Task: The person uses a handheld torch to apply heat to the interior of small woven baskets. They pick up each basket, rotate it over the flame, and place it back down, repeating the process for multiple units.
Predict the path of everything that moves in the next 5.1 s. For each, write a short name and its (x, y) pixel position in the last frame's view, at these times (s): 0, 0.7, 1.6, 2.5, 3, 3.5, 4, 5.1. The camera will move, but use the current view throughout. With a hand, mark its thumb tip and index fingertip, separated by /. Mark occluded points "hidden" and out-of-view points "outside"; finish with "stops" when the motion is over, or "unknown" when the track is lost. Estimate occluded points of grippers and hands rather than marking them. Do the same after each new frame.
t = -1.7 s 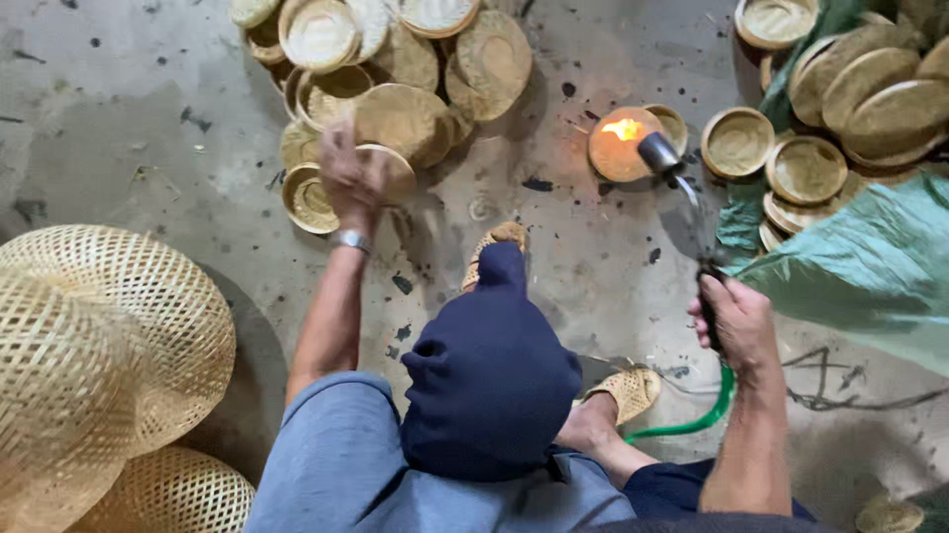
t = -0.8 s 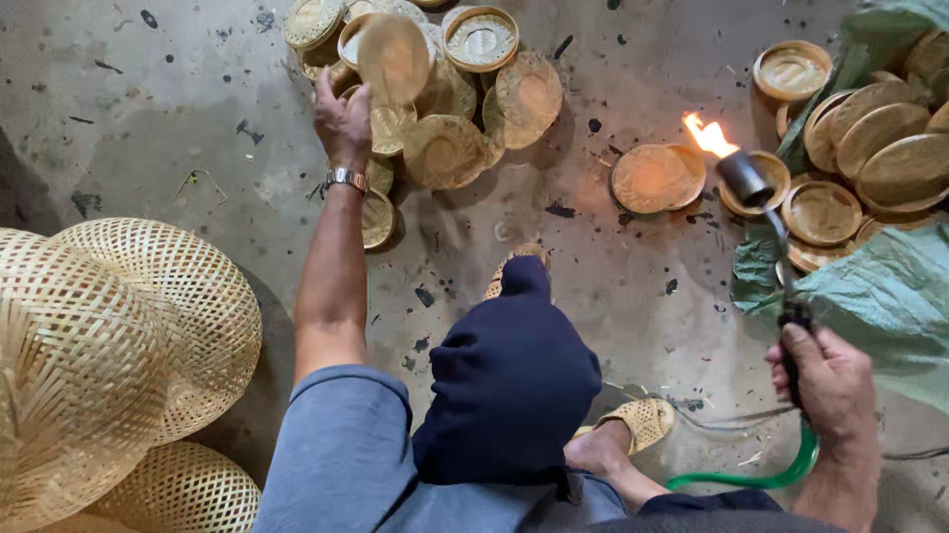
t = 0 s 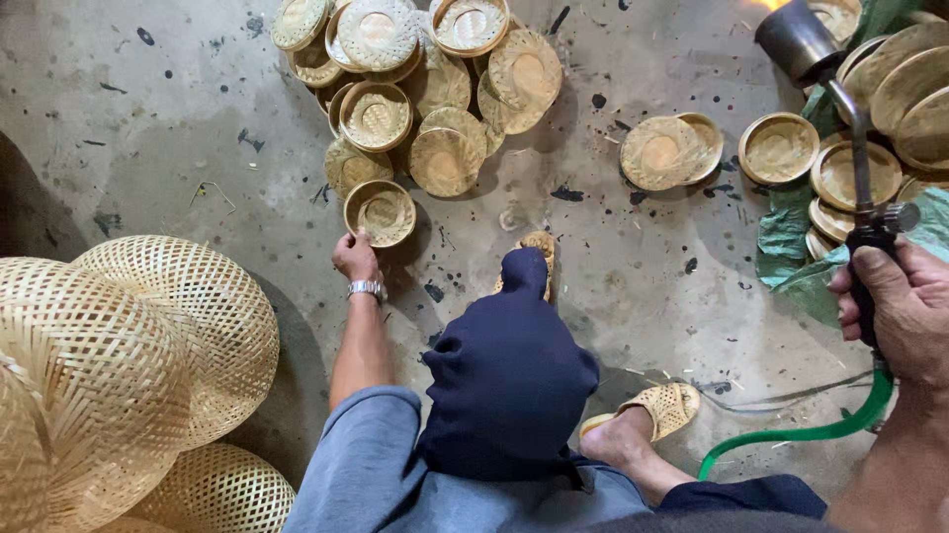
gas torch with green hose: (860, 148) (883, 162) (823, 187) (699, 236) (804, 234) (694, 242) (668, 232) (796, 181)
small round woven basket: (380, 213) (378, 7) (356, 20) stops
small round woven basket: (660, 152) (660, 152) (621, 190) (616, 195) (646, 184) (407, 101) stops
left hand: (360, 224)/(361, 223) (555, 143)/(556, 121) (610, 220)/(637, 198) (587, 199)/(578, 198) (640, 189)/(639, 173) (577, 243)/(590, 218) (545, 227)/(553, 215) (573, 174)/(586, 170)
right hand: (865, 251)/(852, 270) (882, 253)/(863, 271) (833, 272)/(817, 286) (717, 286)/(714, 304) (801, 311)/(787, 321) (705, 294)/(703, 318) (678, 282)/(686, 297) (794, 250)/(783, 264)

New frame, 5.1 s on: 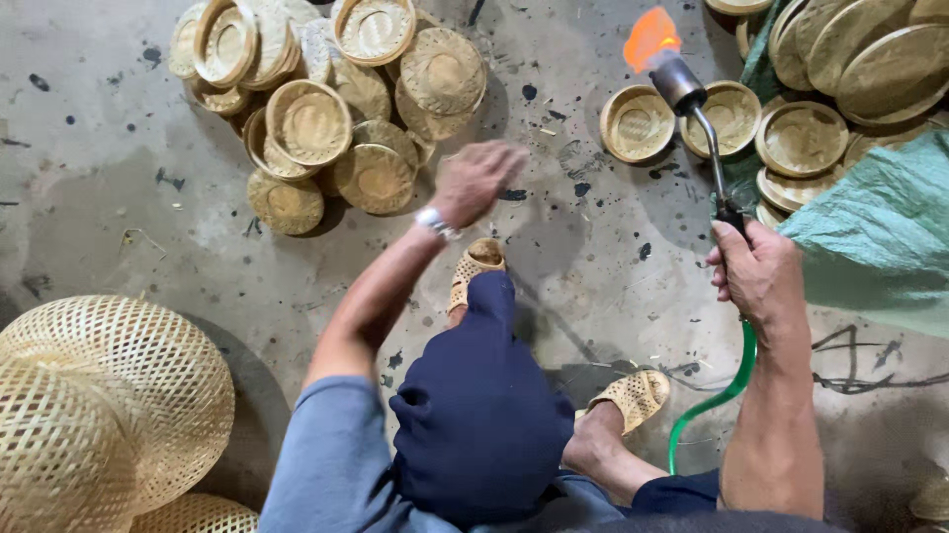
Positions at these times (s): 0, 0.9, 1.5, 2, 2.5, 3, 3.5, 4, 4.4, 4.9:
gas torch with green hose: (712, 151) (632, 211) (624, 190) (651, 222) (591, 259) (608, 255) (906, 239) outside outside (729, 278)
small round woven basket: (638, 123) (638, 123) (638, 123) (537, 165) (501, 170) (453, 117) outside stops
small round woven basket: (721, 120) (721, 120) (721, 120) (721, 120) (721, 120) (721, 120) (721, 120) (721, 120) (697, 150) (655, 212)
left hand: (498, 169)/(512, 162) (501, 245)/(513, 213) (528, 226)/(546, 201) (520, 195)/(528, 192) (463, 188)/(468, 177) (420, 161)/(420, 150) (502, 173)/(515, 131) (678, 162)/(700, 144) (642, 202)/(667, 176) (563, 316)/(566, 276)
right hand: (719, 225)/(712, 239) (659, 256)/(664, 275) (636, 237)/(643, 253) (683, 285)/(681, 309) (643, 318)/(646, 346) (648, 322)/(650, 343) (901, 338)/(874, 343) outside outside (738, 319)/(737, 339)

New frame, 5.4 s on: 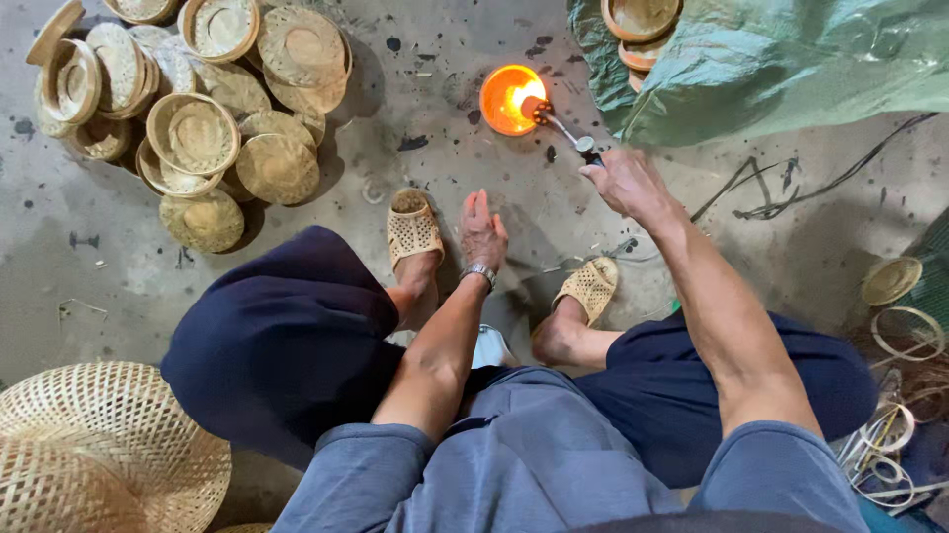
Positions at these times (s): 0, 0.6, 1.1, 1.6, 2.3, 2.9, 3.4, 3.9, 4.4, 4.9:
gas torch with green hose: (566, 135) (586, 117) (586, 122) (612, 122) (588, 155) (602, 128) (714, 49) outside (738, 2) (728, 14)
small round woven basket: (513, 101) (512, 80) (513, 59) (495, 96) (486, 112) (400, 74) (197, 45) stops
small round woven basket: (641, 12) (641, 12) (641, 12) (641, 12) (641, 12) (641, 12) (641, 12) (641, 12) (612, 6) (511, 51)
left hand: (496, 218)/(482, 190) (482, 131)/(488, 101) (473, 113)/(485, 88) (486, 132)/(486, 129) (457, 136)/(462, 130) (379, 123)/(381, 114) (491, 144)/(488, 138) (594, 63)/(582, 68) (610, 28)/(607, 41) (514, 88)/(511, 87)
right hand: (583, 166)/(604, 173) (608, 144)/(623, 168) (619, 152)/(634, 174) (649, 168)/(659, 198) (641, 198)/(650, 225) (666, 191)/(671, 213) (765, 130)/(762, 160) (791, 102)/(768, 114) (789, 103)/(794, 100) (772, 114)/(768, 103)

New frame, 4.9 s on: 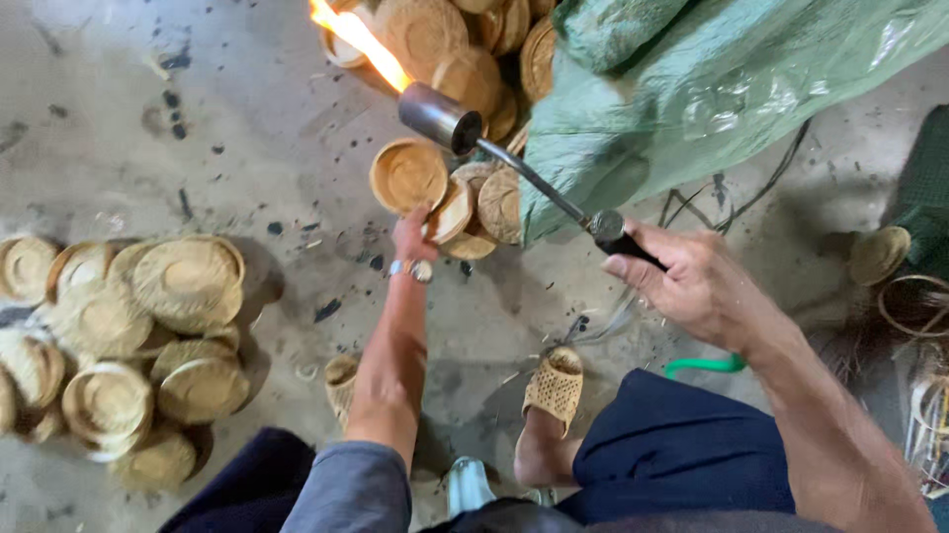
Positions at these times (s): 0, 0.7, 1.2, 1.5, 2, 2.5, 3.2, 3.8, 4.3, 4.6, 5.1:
gas torch with green hose: (537, 181) (475, 309) (373, 337) (388, 317) (377, 282) (389, 264) (406, 308) (413, 310) (432, 288) (419, 295) (412, 325)
small round woven basket: (409, 176) (354, 246) (354, 246) (354, 246) (354, 246) (356, 266) (347, 229) (322, 208) (98, 278) (53, 284) (53, 284)
small round woven basket: (449, 212) (391, 273) (391, 273) (391, 273) (391, 273) (391, 273) (391, 273) (391, 273) (391, 273) (379, 267) (387, 258)
small round woven basket: (472, 237) (425, 280) stops
left hand: (426, 206)/(424, 203) (345, 326)/(314, 330) outside outside (320, 314)/(323, 315) (366, 299)/(366, 290) (303, 279)/(308, 263) (281, 277)/(280, 261) (214, 302)/(222, 298) (362, 293)/(363, 293) (343, 313)/(339, 312)
right hand: (614, 267)/(613, 246) (524, 338)/(533, 329) (405, 349)/(432, 350) (422, 335)/(452, 336) (424, 320)/(439, 325) (445, 318)/(462, 330) (462, 347)/(483, 362) (471, 347)/(491, 363) (498, 333)/(515, 348) (477, 330)/(498, 342) (446, 348)/(471, 340)

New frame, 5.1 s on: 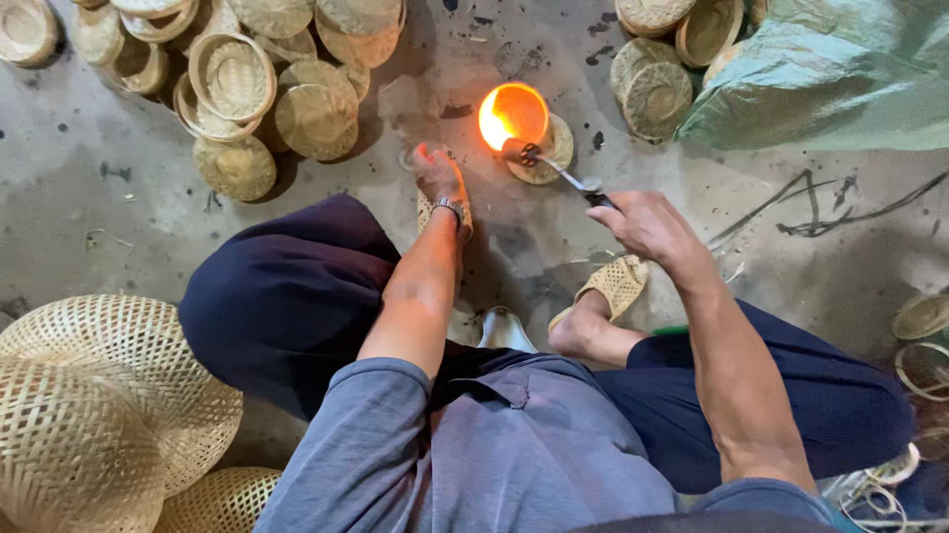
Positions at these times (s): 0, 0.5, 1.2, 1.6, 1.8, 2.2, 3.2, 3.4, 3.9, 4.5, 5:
gas torch with green hose: (564, 173) (608, 141) (593, 164) (596, 150) (635, 149) (578, 187) (685, 110) (693, 114) (653, 179) (578, 145) (593, 152)
small round woven basket: (513, 118) (498, 125) (495, 77) (502, 80) (430, 44) (316, 32) stops
small round woven basket: (544, 151) (544, 151) (544, 151) (544, 151) (544, 151) (544, 151) (578, 130) (583, 111) (554, 122) (530, 139) (530, 139)
left hand: (444, 152)/(440, 149) (500, 163)/(507, 153) (464, 99)/(468, 90) (461, 102)/(468, 93) (407, 89)/(410, 78) (404, 132)/(408, 139) (560, 141)/(547, 129) (571, 138)/(563, 118) (534, 137)/(539, 131) (434, 153)/(419, 137) (465, 144)/(456, 134)
right hand: (590, 207)/(608, 214) (639, 192)/(644, 210) (644, 211)/(650, 240) (647, 200)/(654, 228) (670, 203)/(676, 233) (613, 222)/(629, 241) (706, 175)/(705, 203) (716, 177)/(713, 205) (696, 221)/(699, 248) (610, 188)/(622, 208) (633, 194)/(645, 211)

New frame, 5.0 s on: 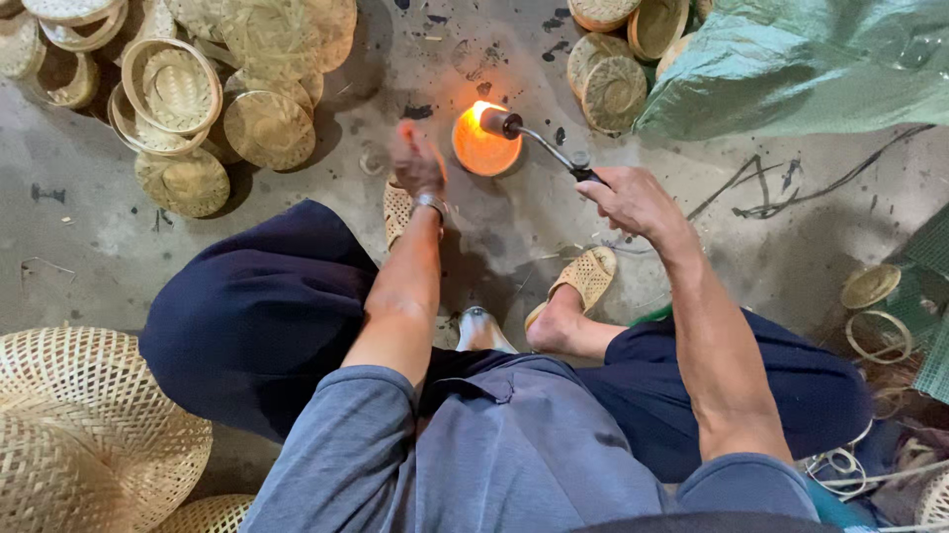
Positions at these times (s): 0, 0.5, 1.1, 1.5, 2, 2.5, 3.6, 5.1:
gas torch with green hose: (546, 147) (622, 137) (696, 47) (766, 14) outside outside (788, 31) (656, 117)
small round woven basket: (486, 141) (470, 159) (441, 179) (347, 124) (334, 124) (331, 184) outside hidden
left hand: (421, 145)/(412, 136) (471, 190)/(474, 184) (453, 202)/(454, 198) (322, 86)/(317, 79) (371, 164)/(350, 131) (370, 178)/(362, 173) (243, 33)/(238, 22) (465, 178)/(467, 135)
right hand: (587, 186)/(600, 202) (665, 191)/(676, 214) (735, 144)/(728, 156) (777, 108)/(766, 141) (800, 115)/(778, 155) (771, 92)/(757, 133) (793, 103)/(779, 100) (690, 193)/(684, 194)

